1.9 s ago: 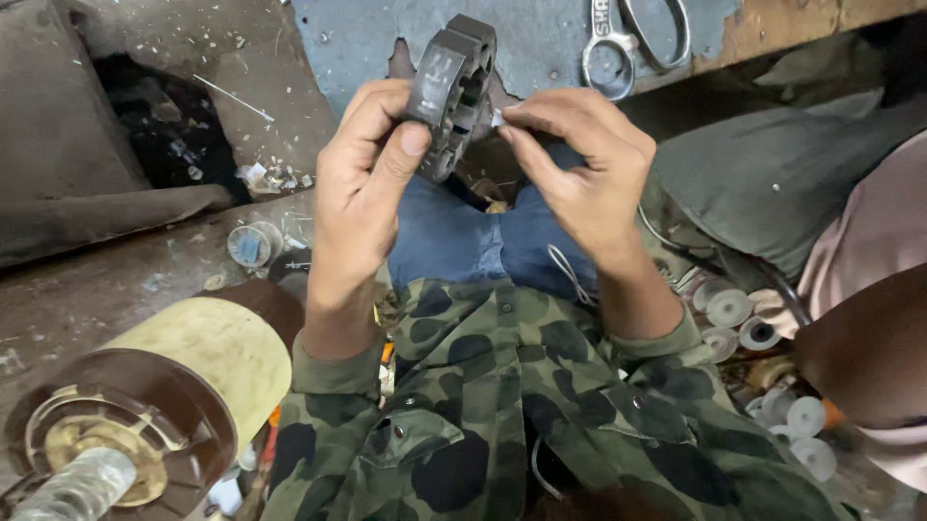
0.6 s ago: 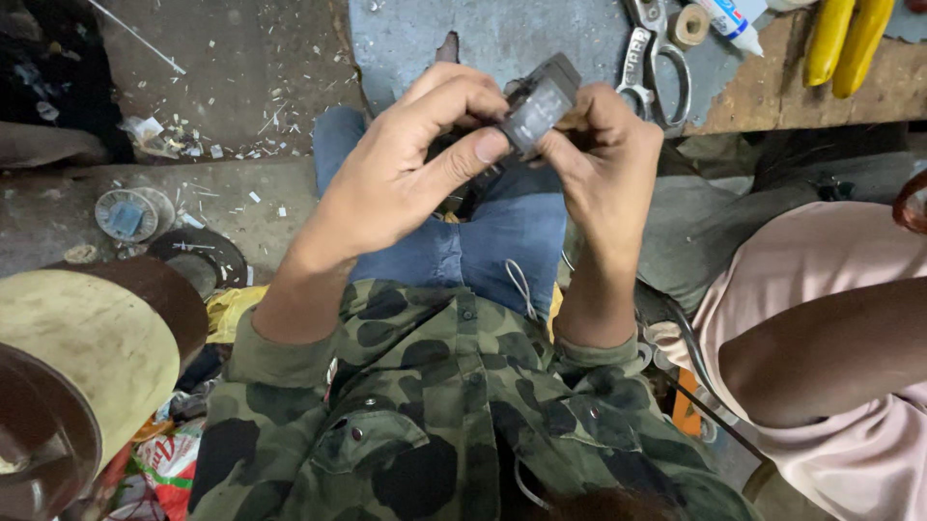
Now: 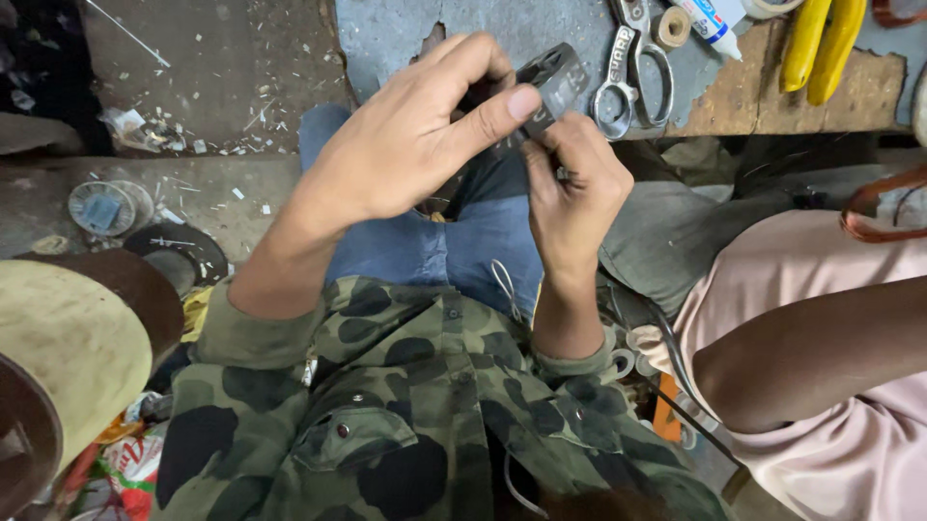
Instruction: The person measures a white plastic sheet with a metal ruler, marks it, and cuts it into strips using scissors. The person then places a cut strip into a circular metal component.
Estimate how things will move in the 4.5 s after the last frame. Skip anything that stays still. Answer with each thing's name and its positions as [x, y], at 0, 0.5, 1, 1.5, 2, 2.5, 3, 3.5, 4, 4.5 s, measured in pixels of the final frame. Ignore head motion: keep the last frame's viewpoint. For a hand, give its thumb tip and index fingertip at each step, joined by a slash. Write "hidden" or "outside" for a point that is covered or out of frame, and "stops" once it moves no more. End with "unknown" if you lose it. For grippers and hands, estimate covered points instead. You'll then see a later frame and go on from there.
dark circular slotted metal stator: [539, 95] [531, 92] [528, 75] [534, 73] [563, 85] [625, 88] [634, 109] [647, 114] [671, 111] outside
small translucent plastic piece: hidden hidden [494, 86] [522, 91] [549, 95] [576, 100] [538, 55] [507, 18] [535, 1] [534, 10]
left hand: [526, 105]/[498, 88] [532, 110]/[491, 77] [508, 152]/[486, 68] [481, 118]/[484, 18] [493, 114]/[503, 14] [537, 109]/[572, 35] [539, 100]/[569, 54] [483, 21]/outside outside outside
right hand: [530, 139]/[547, 134] [535, 124]/[550, 125] [530, 137]/[548, 129] [554, 139]/[558, 109] [571, 148]/[587, 125] [584, 149]/[604, 147] [564, 151]/[587, 137] [564, 167]/[589, 146] [530, 173]/[622, 133] [770, 53]/outside

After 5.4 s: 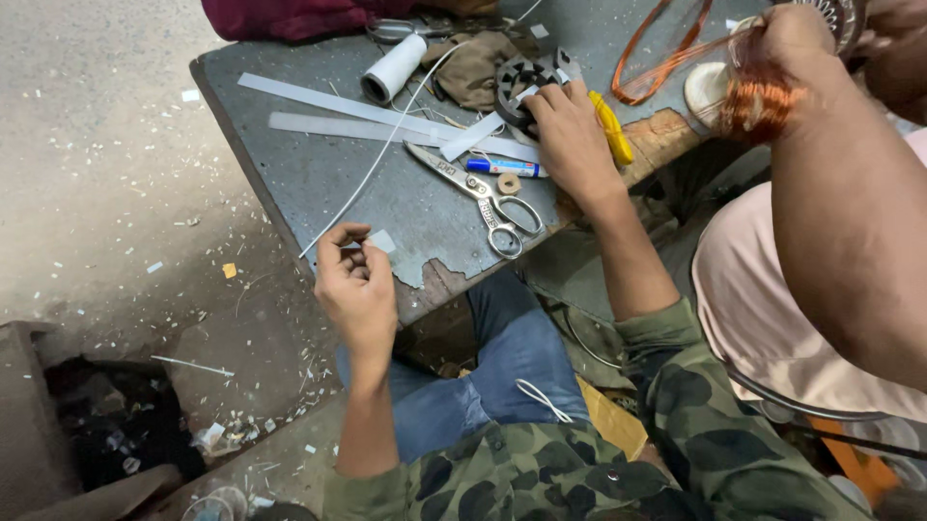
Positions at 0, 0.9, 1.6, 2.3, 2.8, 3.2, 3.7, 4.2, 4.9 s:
small translucent plastic piece: [381, 242] [386, 245] [391, 242] [399, 246] [408, 251] [407, 255] [372, 217] [360, 210] [357, 210]
metal ruler: [365, 130] [365, 130] [365, 130] [365, 130] [365, 130] [365, 130] [365, 130] [357, 120] [373, 106]
left hand: [368, 244]/[360, 229] [374, 245]/[368, 232] [378, 242]/[372, 229] [388, 246]/[387, 239] [399, 255]/[388, 241] [397, 257]/[398, 233] [365, 221]/[370, 203] [353, 216]/[356, 200] [349, 216]/[352, 199]
right hand: [536, 124]/[525, 98] [433, 158]/[412, 133] [455, 202]/[445, 168] [509, 217]/[498, 197] [476, 139]/[473, 113] [444, 149]/[440, 131] [435, 110]/[430, 99] [444, 124]/[434, 102] [437, 115]/[425, 95]

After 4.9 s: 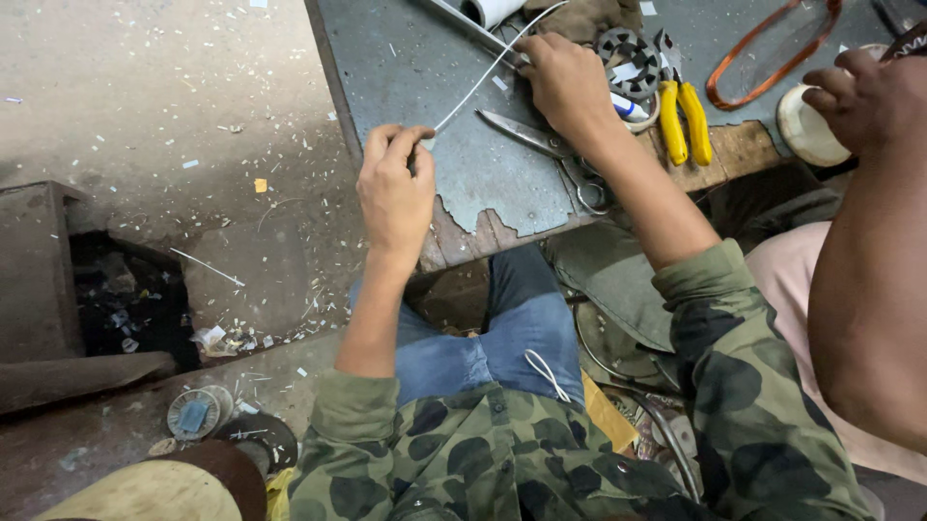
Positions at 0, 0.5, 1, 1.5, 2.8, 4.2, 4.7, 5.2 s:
small translucent plastic piece: [427, 143] [423, 140] [425, 140] [427, 137] [430, 139] [504, 184] [511, 281] [417, 343]
metal ruler: [481, 33] [459, 49] [460, 53] [459, 53] [427, 156] stops
thin white cord: [488, 72] [488, 72] [488, 72] [488, 72] [488, 72] [566, 67] [546, 41] [540, 26]
blue and white marker: [621, 106] [621, 106] [621, 106] [609, 101] stops
left hand: [417, 148]/[425, 131] [413, 143]/[421, 127] [414, 143]/[422, 126] [414, 143]/[422, 123] [415, 142]/[425, 122] [488, 192]/[501, 171] [496, 282]/[504, 264] [403, 344]/[410, 331]
right hand: [523, 71]/[517, 47] [508, 68]/[509, 56] [506, 100]/[510, 81] [491, 75]/[492, 61] [529, 153]/[529, 122] [542, 151]/[523, 122] [552, 90]/[546, 66] [479, 12]/outside

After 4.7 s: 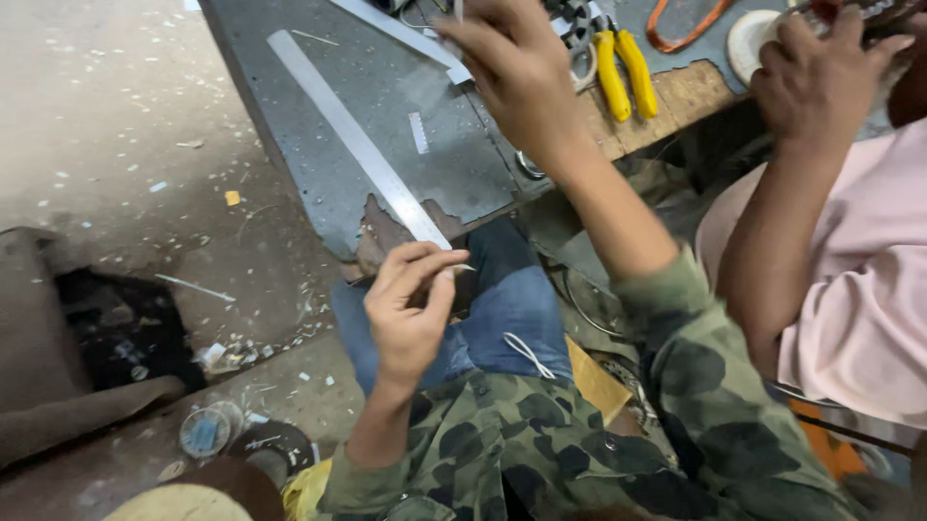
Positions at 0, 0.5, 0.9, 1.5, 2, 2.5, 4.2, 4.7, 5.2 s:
small translucent plastic piece: [462, 268] [379, 340] [395, 339] [386, 339] [372, 319] [411, 323] hidden hidden hidden
metal ruler: [362, 148] [362, 148] [362, 148] [362, 148] [362, 148] [362, 148] [362, 148] [362, 148] [381, 124]
thin white cord: [458, 12] outside outside [372, 73] stops
left hand: [448, 271]/[452, 252] [366, 343]/[371, 329] [382, 341]/[387, 327] [373, 343]/[376, 329] [360, 323]/[357, 306] [413, 352]/[401, 345] unknown
right hand: [481, 64]/[467, 38] outside [412, 68]/[400, 30] [390, 8]/outside [395, 107]/[400, 98] [434, 302]/[429, 293] [424, 412]/[421, 378] [458, 256]/[432, 230] [478, 230]/[446, 203]

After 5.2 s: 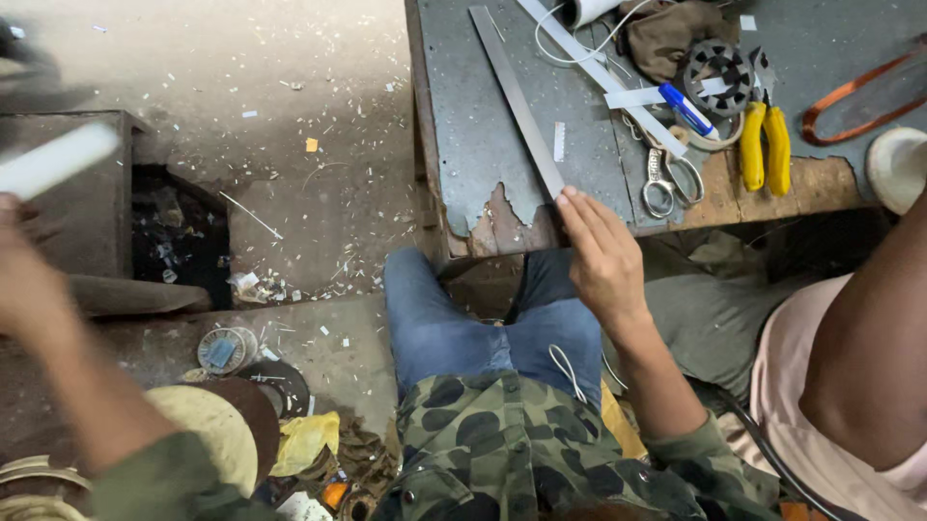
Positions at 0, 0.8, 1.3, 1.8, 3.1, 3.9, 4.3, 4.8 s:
metal ruler: [520, 111] [536, 85] [548, 123] [548, 123] [476, 124] [455, 120] [470, 106] [465, 110]
large white plastic sheet: [51, 162] [313, 218] [510, 267] [438, 165] [435, 160] [427, 132] [425, 133] [411, 153]
left hand: [16, 199]/outside [312, 302]/[303, 291] [417, 316]/[410, 235] [378, 127]/[362, 100] [372, 105]/[349, 64] [461, 184]/[441, 63] [464, 154]/[451, 38] [453, 142]/[423, 45]
right hand: [582, 235]/[565, 201] [590, 209]/[590, 175] [556, 210]/[547, 207] [509, 214]/[515, 168] [530, 226]/[523, 203] [524, 177]/[525, 162] [490, 203]/[496, 190] [491, 211]/[494, 197]

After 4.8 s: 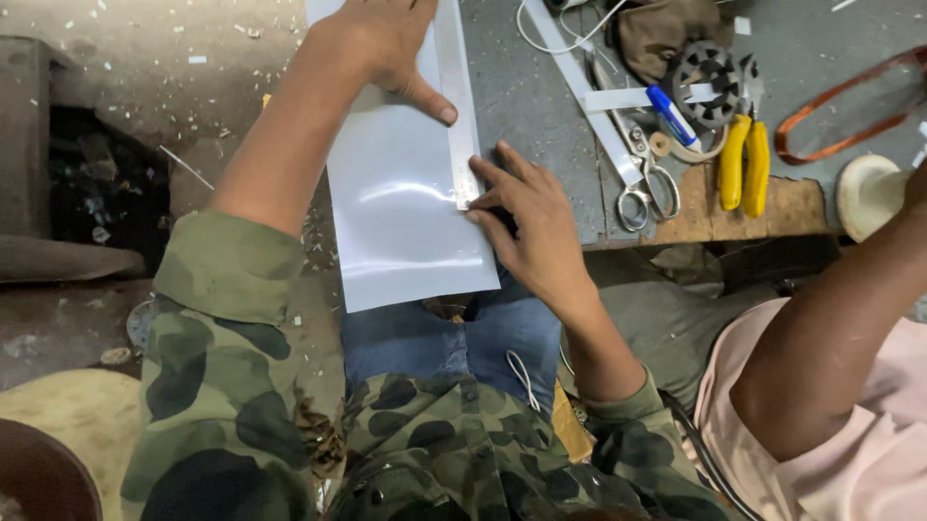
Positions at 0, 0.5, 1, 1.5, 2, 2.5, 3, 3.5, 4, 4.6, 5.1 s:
metal ruler: [459, 94] [453, 97] [453, 94] [450, 94] [441, 91] [435, 97] [455, 113] [439, 100] [449, 112] [460, 106] [439, 203]
left hand: [442, 128]/[421, 8] [440, 134]/[383, 74] [446, 124]/[395, 64] [447, 109]/[396, 55] [438, 119]/outside [434, 128]/outside [447, 119]/[399, 62] [438, 130]/outside [441, 124]/[401, 69] [453, 125]/[422, 26] [430, 248]/[435, 95]
right hand: [473, 219]/[479, 204] [473, 205]/[472, 172] [478, 210]/[484, 199] [476, 217]/[482, 206] [488, 54]/[477, 49] outside [480, 101]/[471, 101] outside [453, 5]/[457, 37] [508, 152]/[499, 120] [496, 265]/[484, 240]

